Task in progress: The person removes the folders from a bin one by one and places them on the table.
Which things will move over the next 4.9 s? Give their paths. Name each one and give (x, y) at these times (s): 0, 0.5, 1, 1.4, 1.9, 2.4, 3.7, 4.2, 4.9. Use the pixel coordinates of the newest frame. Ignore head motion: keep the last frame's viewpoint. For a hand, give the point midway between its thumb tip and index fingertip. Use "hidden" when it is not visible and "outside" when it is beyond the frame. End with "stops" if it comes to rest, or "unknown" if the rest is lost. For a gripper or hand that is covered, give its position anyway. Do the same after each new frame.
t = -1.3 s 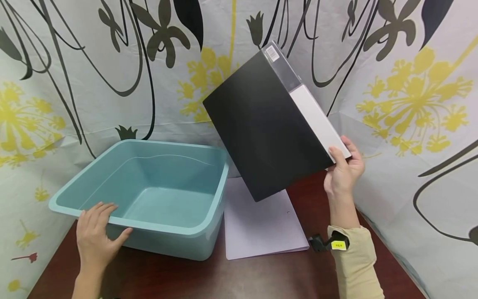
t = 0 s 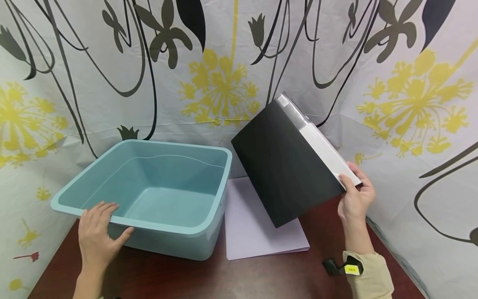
black folder with white spine label: (291, 161) (300, 171) (307, 179) (314, 182) (320, 190) (323, 197) (317, 207) (316, 209) (314, 212)
right hand: (348, 168) (355, 176) (362, 184) (369, 188) (375, 196) (376, 205) (371, 213) (367, 219) (365, 224)

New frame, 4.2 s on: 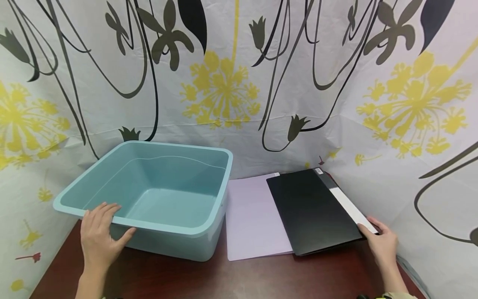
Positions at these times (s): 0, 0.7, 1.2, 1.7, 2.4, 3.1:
left hand: (130, 218) (131, 218) (130, 218) (130, 216) (141, 216) (179, 219)
right hand: (368, 219) (365, 224) (360, 223) (356, 220) (355, 219) (350, 218)

